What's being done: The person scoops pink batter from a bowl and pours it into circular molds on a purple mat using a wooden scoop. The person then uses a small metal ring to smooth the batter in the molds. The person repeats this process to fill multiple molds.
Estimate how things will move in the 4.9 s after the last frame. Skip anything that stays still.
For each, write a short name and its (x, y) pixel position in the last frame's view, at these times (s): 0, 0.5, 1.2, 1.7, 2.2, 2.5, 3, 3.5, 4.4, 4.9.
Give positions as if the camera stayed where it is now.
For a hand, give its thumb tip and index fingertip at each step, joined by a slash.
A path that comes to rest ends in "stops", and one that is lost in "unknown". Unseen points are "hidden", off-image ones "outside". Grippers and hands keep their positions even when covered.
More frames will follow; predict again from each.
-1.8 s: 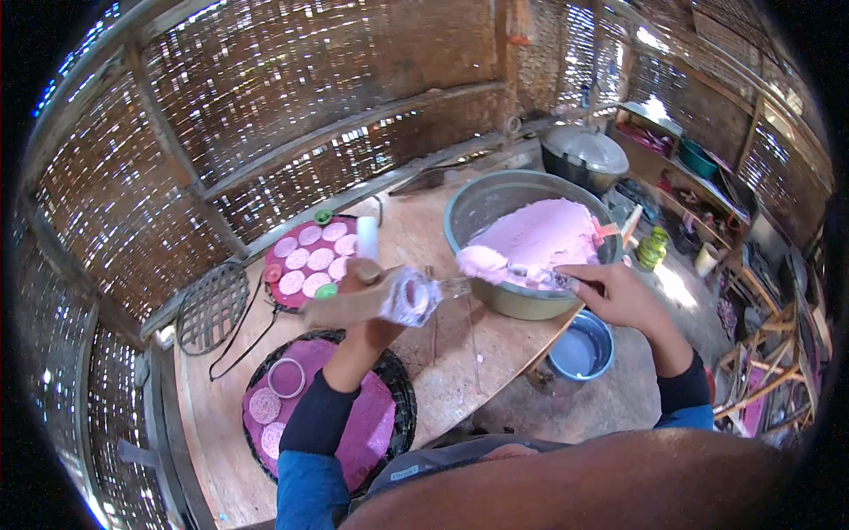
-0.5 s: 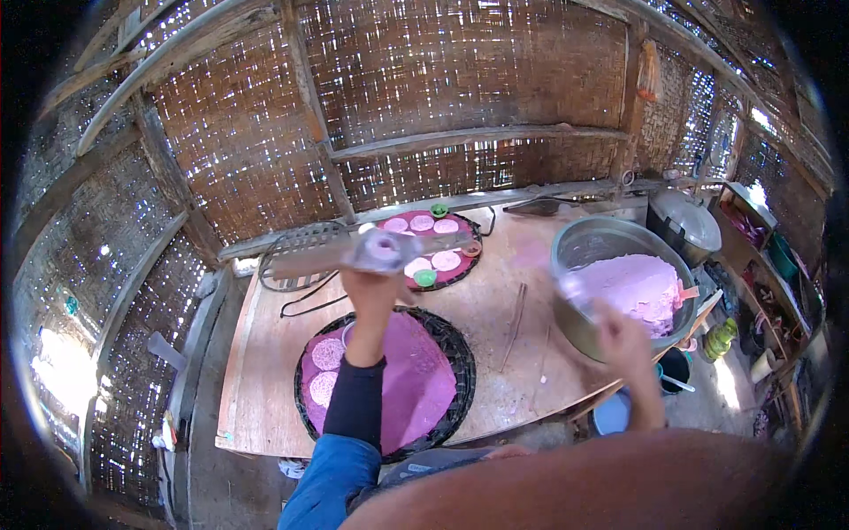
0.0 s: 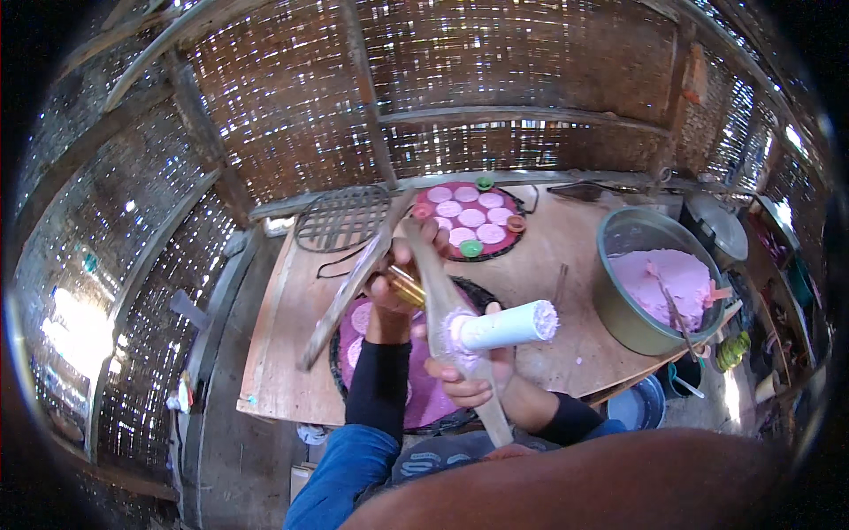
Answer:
wooden dough press with brass barrel: (367, 270) (366, 342) (370, 277) (366, 291) (363, 289) (366, 267) (393, 286) (406, 294) (397, 290) (408, 283)
wooden-handled white plunger: (459, 333) (454, 315) (396, 243) (381, 269) (379, 269) (380, 242) (410, 268) (419, 272) (410, 271) (420, 265)
left hand: (402, 277)/(408, 248) (400, 358)/(380, 330) (325, 276)/(337, 225) (295, 244)/(306, 243) (290, 251)/(301, 248) (279, 219)/(300, 206) (326, 238)/(335, 243) (338, 250)/(347, 255) (327, 250)/(336, 257) (335, 241)/(346, 246)
right hand: (508, 299)/(425, 328) (440, 335)/(457, 262) (428, 266)/(413, 294) (409, 260)/(412, 299) (405, 265)/(423, 299) (416, 236)/(420, 277) (431, 257)/(439, 296) (433, 260)/(449, 297) (422, 262)/(456, 292) (436, 258)/(469, 285)

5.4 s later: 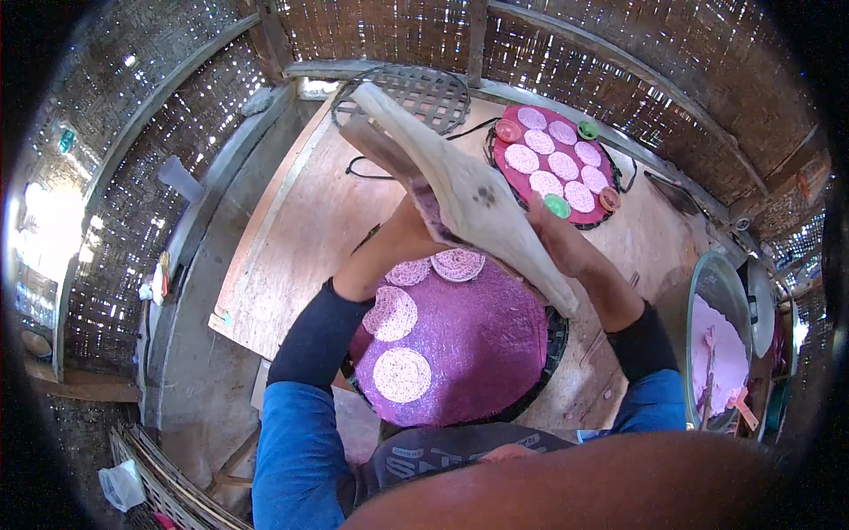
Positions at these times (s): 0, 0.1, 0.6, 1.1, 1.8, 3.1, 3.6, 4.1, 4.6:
wooden dough press with brass barrel: (427, 205) (405, 200) (299, 271) (291, 273) (293, 276) (291, 287) (286, 310) (363, 306) (480, 326)
wooden-handled white plunger: (478, 201) (446, 170) (293, 223) (287, 225) (290, 229) (287, 242) (282, 263) (398, 262) (534, 354)
small ring mold: (458, 258) (458, 258) (459, 255) (458, 254) (458, 254) (461, 253) (454, 312) stops
left hand: (472, 243)/(469, 180) (456, 225)/(442, 175) (336, 250)/(319, 237) (325, 255)/(309, 241) (330, 264)/(307, 237) (328, 278)/(301, 249) (332, 289)/(308, 264) (409, 292)/(399, 263) (483, 332)/(506, 308)
right hand: (515, 207)/(498, 241) (508, 226)/(496, 225) (471, 272)/(478, 228) (474, 290)/(485, 241) (475, 294)/(488, 251) (468, 287)/(474, 205) (449, 338)/(467, 272) (520, 296)/(550, 232) (557, 257)/(576, 225)

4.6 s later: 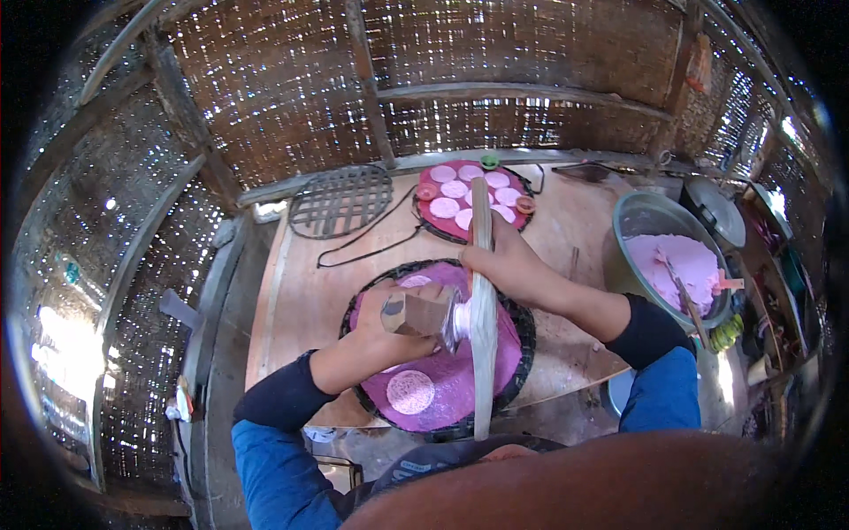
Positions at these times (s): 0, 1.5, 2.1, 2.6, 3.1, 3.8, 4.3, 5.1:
wooden dough press with brass barrel: (438, 318) (595, 251) (584, 248) (564, 213) (493, 239) (414, 334) (453, 341) (418, 304)
wooden-handled white plunger: (480, 318) (589, 200) (558, 197) (525, 188) (587, 304) (521, 307) (487, 322) (442, 278)
batter-coated knife: (685, 298) (694, 281) (642, 279) (603, 280) (673, 290) stops
left hand: (442, 322)/(449, 299) (603, 239)/(594, 223) (585, 251)/(584, 230) (566, 214)/(553, 191) (520, 275)/(533, 244) (441, 346)/(421, 318) (457, 362)/(448, 340) (310, 250)/(342, 232)
right hand: (459, 248)/(466, 226) (708, 304)/(704, 297) (668, 311)/(659, 283) (633, 321)/(633, 299) (583, 282)/(548, 282) (517, 309)/(515, 246) (471, 337)/(479, 283) (472, 271)/(467, 314)

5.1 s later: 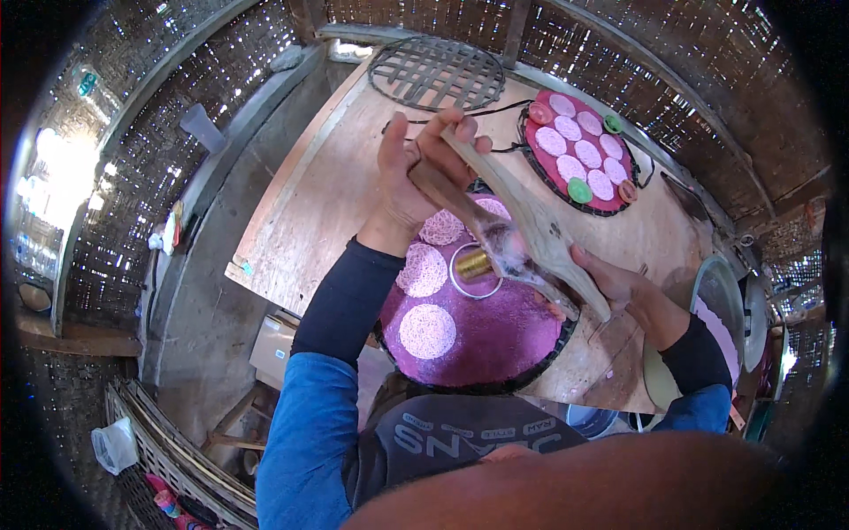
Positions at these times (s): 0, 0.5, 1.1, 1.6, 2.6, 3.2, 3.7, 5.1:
wooden dough press with brass barrel: (499, 248) (480, 260) (504, 260) (466, 251) (485, 237) (351, 256) (346, 258) (368, 268)
wooden-handled white plunger: (544, 235) (516, 248) (541, 250) (501, 240) (523, 231) (361, 209) (361, 214) (393, 232)
small ring mold: (476, 270) (476, 270) (476, 270) (476, 270) (476, 270) (476, 270) (476, 270) (487, 324)
left hand: (397, 115)/(454, 113) (408, 149)/(420, 167) (434, 157)/(443, 176) (390, 146)/(400, 164) (394, 159)/(457, 138) (402, 245)/(390, 225) (395, 248)/(380, 222) (409, 260)/(401, 231)
right hand: (570, 240)/(533, 278) (544, 247)/(525, 291) (564, 249)/(565, 299) (526, 243)/(544, 297) (542, 241)/(540, 278) (510, 297)/(509, 279) (501, 285)/(499, 278) (484, 338)/(531, 294)

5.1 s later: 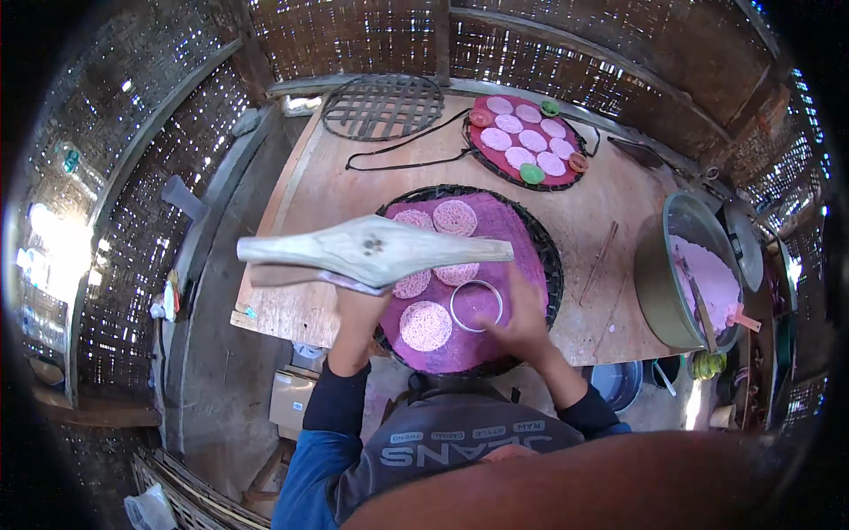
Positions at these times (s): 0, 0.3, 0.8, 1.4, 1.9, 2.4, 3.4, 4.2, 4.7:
wooden dough press with brass barrel: (358, 282) (437, 269) (557, 307) (676, 291) (658, 260) (626, 246) (619, 216) (650, 209) (662, 190)
wooden-handled white plunger: (373, 246) (471, 266) (642, 325) (716, 255) (692, 206) (653, 198) (628, 173) (637, 154) (639, 149)
batter-coated knife: (698, 302) (698, 302) (698, 302) (698, 302) (693, 291) (712, 328) (699, 329) (703, 272) (675, 261)
left hand: (392, 266)/(379, 244) (498, 296)/(518, 263) (539, 321)/(556, 302) (692, 276)/(705, 263) (671, 235)/(675, 208) (642, 221)/(638, 193) (631, 209)/(629, 189) (648, 204)/(648, 193) (660, 180)/(655, 161)
right hand: (478, 321)/(507, 268) (559, 213)/(550, 201) (642, 300)/(666, 253) (702, 279)/(690, 278) (697, 310)/(702, 303) (728, 356)/(725, 352) (707, 341)/(701, 343) (718, 332)/(725, 307) (684, 319)/(688, 301)

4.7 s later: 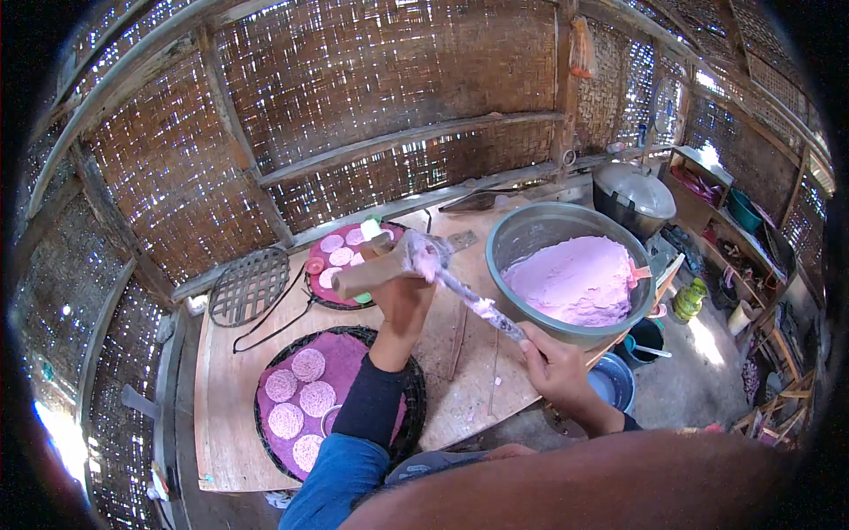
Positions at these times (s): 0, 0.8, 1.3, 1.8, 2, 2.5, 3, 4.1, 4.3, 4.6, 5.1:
wooden dough press with brass barrel: (421, 256) (259, 343) (318, 425) (351, 429) (339, 420) (311, 412) (319, 422) (313, 419) (311, 431) (320, 420) (316, 410)
wooden-handled white plunger: (373, 241) (416, 359) (354, 387) (353, 413) (344, 390) (317, 378) (328, 394) (324, 394) (322, 405) (329, 395) (327, 386)
batter-coated knife: (478, 305) (560, 299) (560, 299) (560, 299) (560, 299) hidden hidden hidden hidden hidden hidden
left hand: (407, 252)/(401, 236) (291, 339)/(287, 332) (343, 433)/(325, 413) (372, 439)/(351, 414) (356, 422)/(337, 400) (203, 390)/(221, 347) (233, 397)/(240, 384) (233, 394)/(241, 389) (234, 406)/(242, 401) (242, 400)/(248, 392) (220, 386)/(238, 363)
right hand: (525, 346)/(521, 327) (437, 321)/(381, 347) (355, 422)/(324, 342) (357, 444)/(329, 375) (360, 416)/(352, 396) (348, 355)/(360, 400) (350, 377)/(376, 409) (342, 383)/(389, 398) (339, 392)/(389, 410) (345, 385)/(397, 396) (352, 376)/(394, 390)

